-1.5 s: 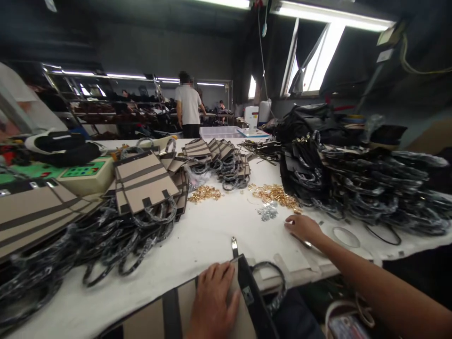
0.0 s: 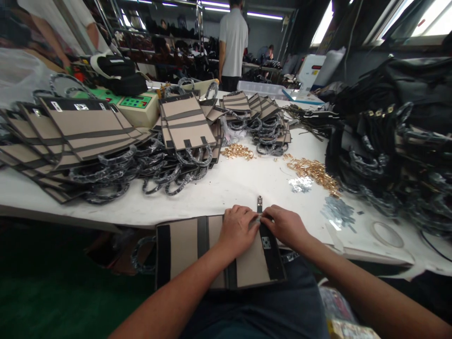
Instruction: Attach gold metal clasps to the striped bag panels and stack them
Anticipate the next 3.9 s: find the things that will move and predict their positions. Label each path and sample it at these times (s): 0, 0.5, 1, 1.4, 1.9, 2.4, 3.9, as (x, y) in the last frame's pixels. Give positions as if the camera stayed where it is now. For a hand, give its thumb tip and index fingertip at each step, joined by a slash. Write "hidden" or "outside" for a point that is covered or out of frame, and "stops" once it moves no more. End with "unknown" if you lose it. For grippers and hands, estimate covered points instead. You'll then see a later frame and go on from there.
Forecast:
beige and black striped bag panel: (219, 251) (219, 249) (221, 249) (219, 250) (227, 258) stops
metal hand tool with dark handle: hidden (293, 213) (279, 211) (270, 203) (271, 207) (268, 206) (266, 208)
left hand: (258, 225)/(259, 218) (260, 220)/(260, 221) (260, 219)/(261, 219) (256, 219)/(259, 217) (260, 217)/(249, 220) stops
right hand: (264, 218)/(264, 220) (290, 191)/(289, 194) (297, 186)/(298, 203) (263, 189)/(270, 206) (265, 191)/(272, 208) (268, 188)/(276, 206) (268, 194)/(274, 210)

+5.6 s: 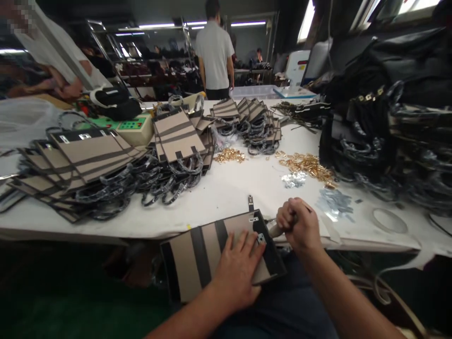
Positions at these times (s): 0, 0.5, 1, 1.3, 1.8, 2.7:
beige and black striped bag panel: (220, 254) (212, 247) (215, 256) (218, 262) stops
metal hand tool with dark handle: (280, 227) (273, 229) (261, 233) (265, 234) (253, 237) (290, 250)
left hand: (263, 287)/(265, 244) (252, 258)/(263, 247) unknown
right hand: (288, 199)/(293, 216) (288, 200)/(288, 216) (248, 220)/(257, 238) (258, 212)/(265, 231) (244, 227)/(254, 243) (281, 233)/(292, 254)

